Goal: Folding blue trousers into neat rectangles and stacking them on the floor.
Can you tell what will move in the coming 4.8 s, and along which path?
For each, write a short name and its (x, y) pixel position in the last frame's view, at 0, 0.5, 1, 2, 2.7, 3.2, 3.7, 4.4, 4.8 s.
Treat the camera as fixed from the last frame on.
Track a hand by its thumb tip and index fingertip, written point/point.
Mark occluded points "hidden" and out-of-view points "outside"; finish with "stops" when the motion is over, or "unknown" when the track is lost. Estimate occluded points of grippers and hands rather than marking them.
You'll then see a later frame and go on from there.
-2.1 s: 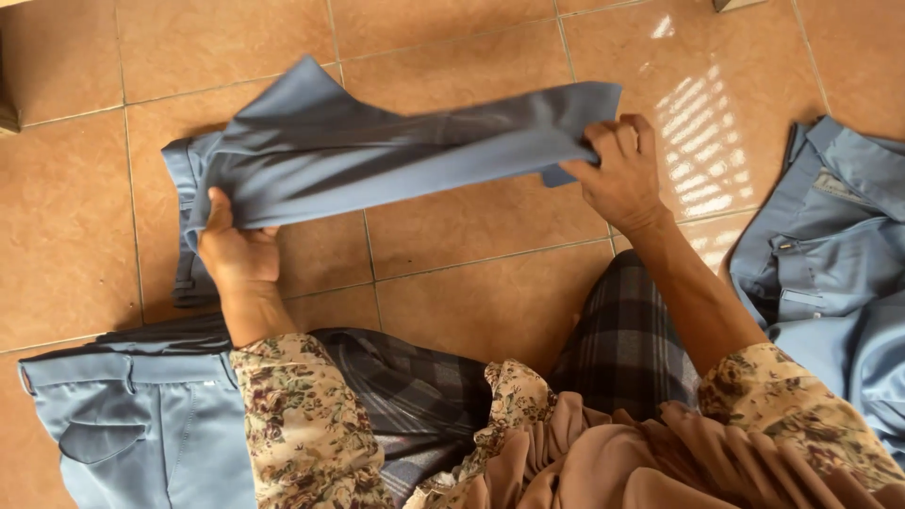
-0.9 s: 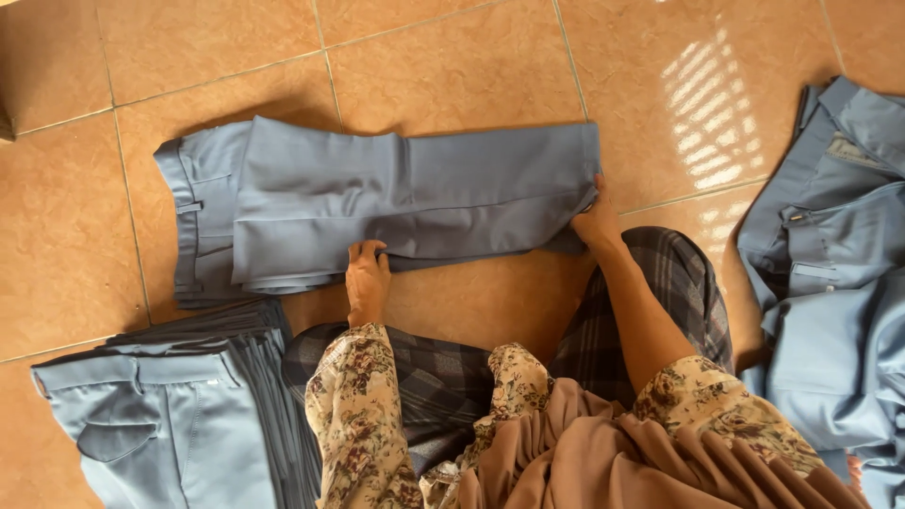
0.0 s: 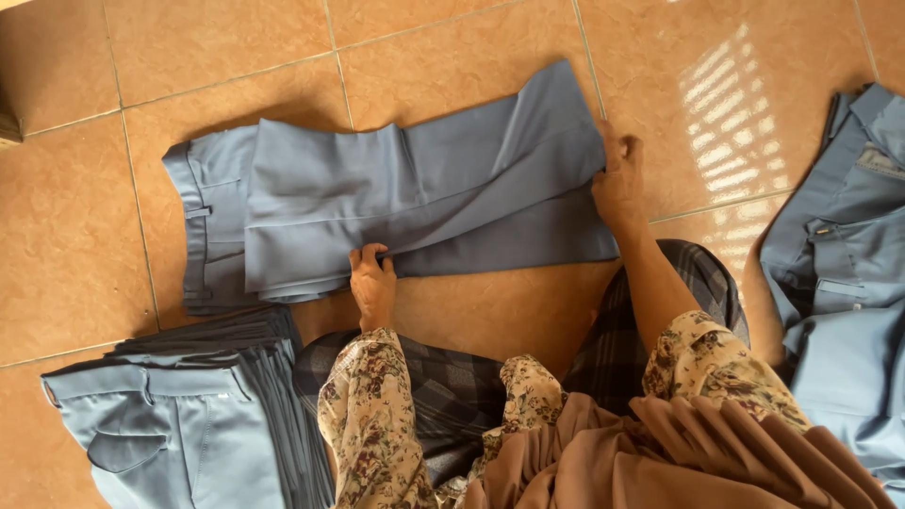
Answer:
blue trousers: (389, 201) (386, 201) (389, 206) (455, 192) (472, 203) (453, 197) (466, 196) (496, 194) (479, 205)
left hand: (389, 262)/(383, 253) (354, 251)/(359, 246) (351, 264)/(359, 260) (474, 225)/(456, 194) (559, 199)/(567, 195) (456, 229)/(435, 208) (461, 244)/(459, 217) (403, 221)/(433, 215) (415, 252)/(405, 249)
right hand: (601, 177)/(603, 122) (612, 186)/(612, 185) (614, 232)/(606, 230) (672, 153)/(686, 131) (603, 120)/(621, 58) (610, 182)/(633, 148) (635, 162)/(639, 127) (465, 216)/(456, 160) (522, 229)/(533, 194)

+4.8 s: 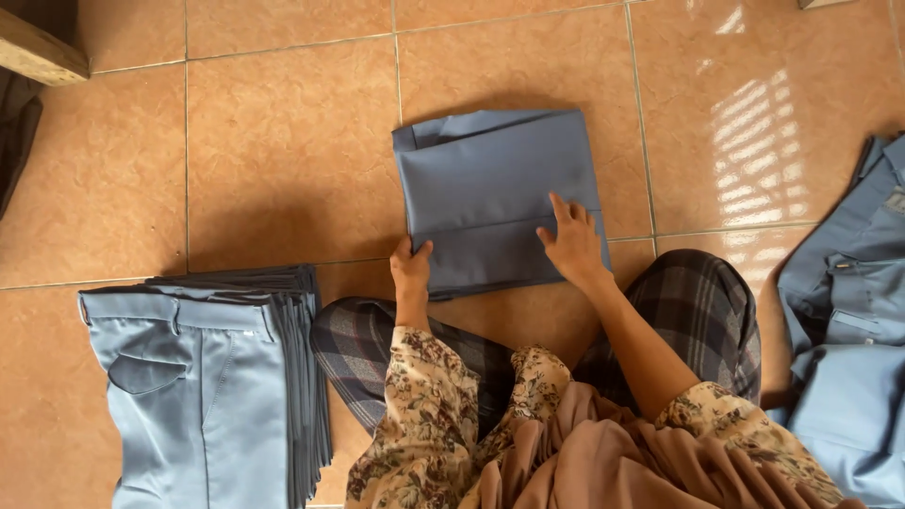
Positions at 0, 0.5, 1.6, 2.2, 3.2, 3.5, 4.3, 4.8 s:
blue trousers: (499, 202) (489, 199) (496, 194) (499, 196) (503, 233) (507, 250) (210, 403) (226, 394)
left hand: (432, 243)/(422, 240) (443, 253)/(414, 253) (432, 241)/(408, 225) (420, 244)/(406, 239) (513, 295)/(494, 289) (499, 302)/(480, 292) outside (252, 505)/outside
right hand: (540, 230)/(554, 196) (529, 291)/(535, 221) (568, 245)/(573, 233) (575, 239)/(576, 232) (580, 218)/(591, 221) (594, 199)/(600, 201) (268, 346)/(284, 304) (289, 351)/(297, 314)

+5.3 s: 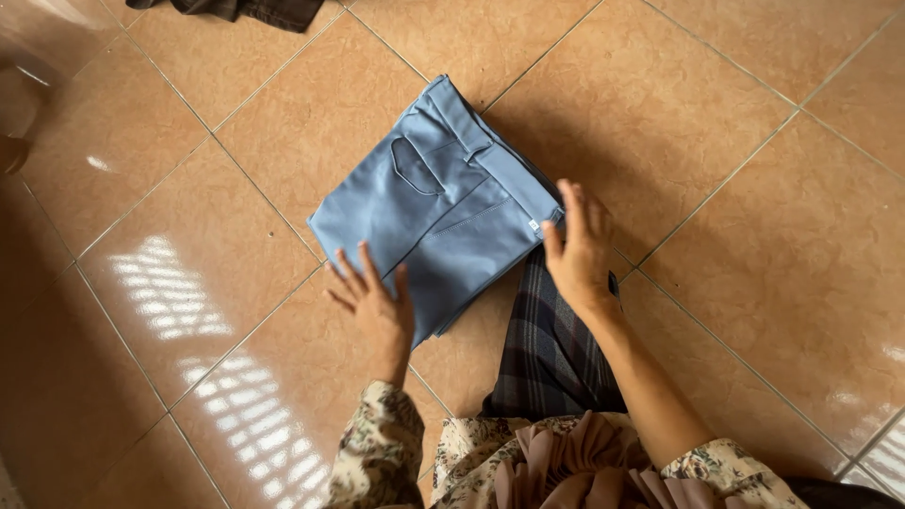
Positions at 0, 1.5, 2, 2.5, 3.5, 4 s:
left hand: (404, 262)/(362, 239) (839, 318)/(857, 269) outside outside outside outside
right hand: (542, 218)/(557, 179) (840, 330)/outside outside outside outside outside

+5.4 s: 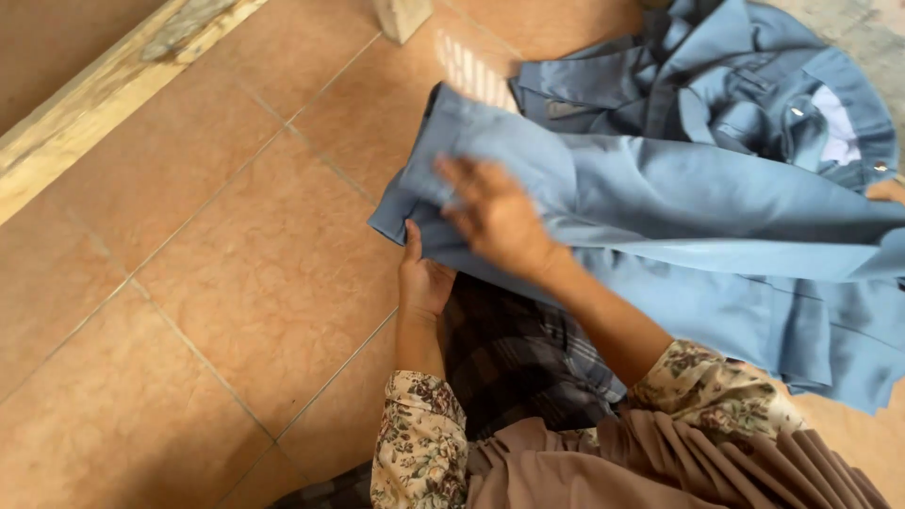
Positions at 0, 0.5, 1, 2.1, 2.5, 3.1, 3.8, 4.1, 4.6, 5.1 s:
blue trousers: (651, 226) (617, 246) (510, 249) (283, 330) (285, 325) (214, 394) (194, 398) (199, 400) (211, 393) (177, 375)
left hand: (404, 222)/(437, 210) (394, 229)/(404, 237) (257, 293)/(277, 303) (248, 403)/(313, 416) (223, 408)/(253, 417) outside (248, 411)/(244, 406) (292, 434)/(269, 411) (258, 442)/(251, 428) (191, 441)/(182, 426)
right hand: (448, 210)/(438, 158) (436, 269)/(411, 244) (420, 319)/(430, 304) (304, 383)/(311, 385) (338, 351)/(341, 354) (333, 337)/(338, 340) (334, 326)/(342, 330) (342, 318)/(355, 321) (366, 296)/(367, 300) (356, 216)/(360, 227)

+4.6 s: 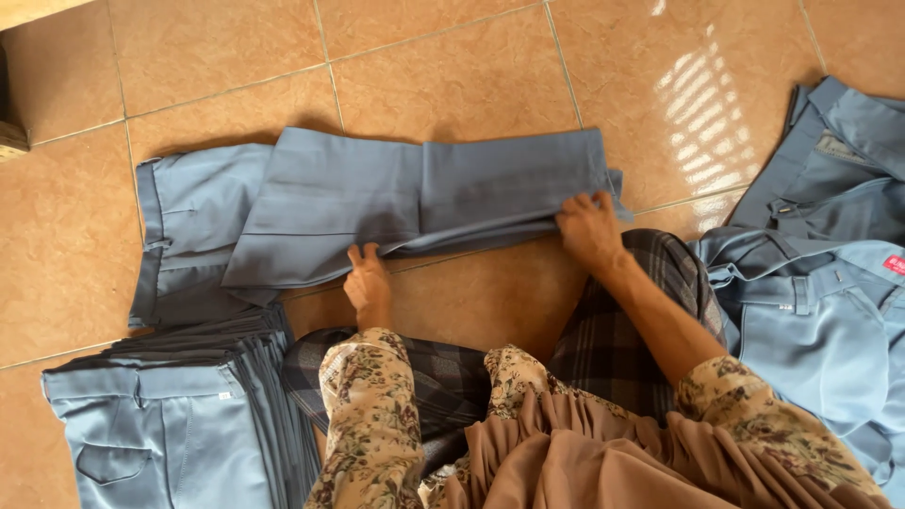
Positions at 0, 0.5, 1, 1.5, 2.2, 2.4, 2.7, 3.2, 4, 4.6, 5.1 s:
blue trousers: (385, 205) (407, 178) (423, 199) (427, 192) (407, 204) (393, 204) (384, 214) (415, 208) (459, 207) (459, 204) (450, 205)
left hand: (374, 266)/(376, 251) (360, 235)/(362, 218) (467, 254)/(467, 230) (478, 251)/(477, 224) (534, 224)/(539, 226) (369, 245)/(400, 243) (398, 260)/(373, 245) (430, 270)/(421, 244) (545, 294)/(537, 302) (382, 242)/(373, 256) (380, 263)/(355, 269)
right hand: (566, 218)/(564, 222) (652, 143)/(643, 156) (659, 186)/(689, 170) (647, 185)/(661, 178) (551, 146)/(570, 98) (456, 224)/(451, 170) (548, 211)/(566, 181) (597, 212)/(595, 193) (483, 253)/(490, 217) (480, 267)/(495, 229) (474, 290)/(493, 236)

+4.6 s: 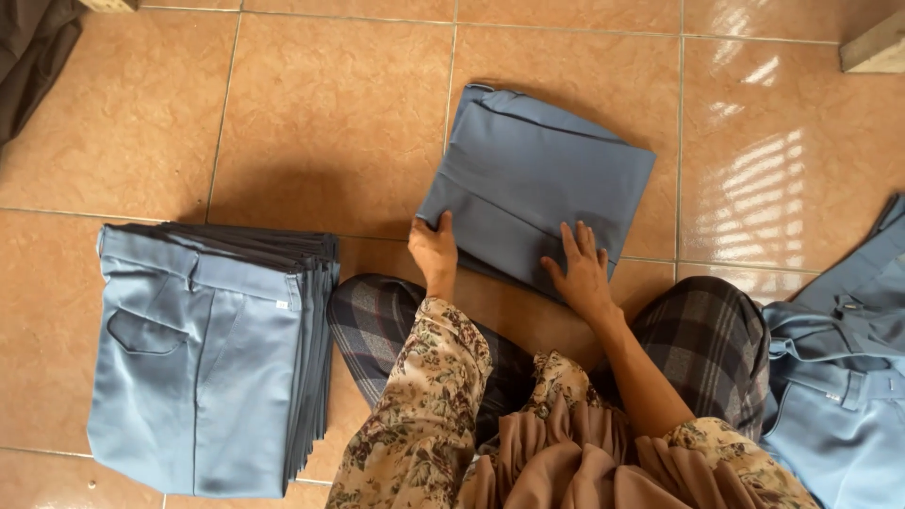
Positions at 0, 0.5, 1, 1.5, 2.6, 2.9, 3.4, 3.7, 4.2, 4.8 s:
blue trousers: (537, 191) (523, 190) (463, 201) (534, 178) (521, 209) (526, 210) (549, 210) (521, 208) (210, 392) (235, 373)
left hand: (450, 210)/(435, 221) (437, 230)/(407, 229) (445, 217)/(427, 192) (563, 250)/(550, 278) (522, 293)/(502, 299) (526, 294)/(505, 300) (542, 276)/(512, 266) (449, 279)/(443, 262) (245, 488)/(218, 479) (259, 469)/(223, 474)
right hand: (542, 259)/(565, 225) (529, 280)/(561, 231) (523, 300)/(517, 265) (561, 262)/(553, 260) (618, 168)/(630, 177) (639, 170)/(646, 178) (640, 176)/(652, 170) (628, 104)/(627, 59) (275, 322)/(283, 237) (303, 329)/(312, 254)

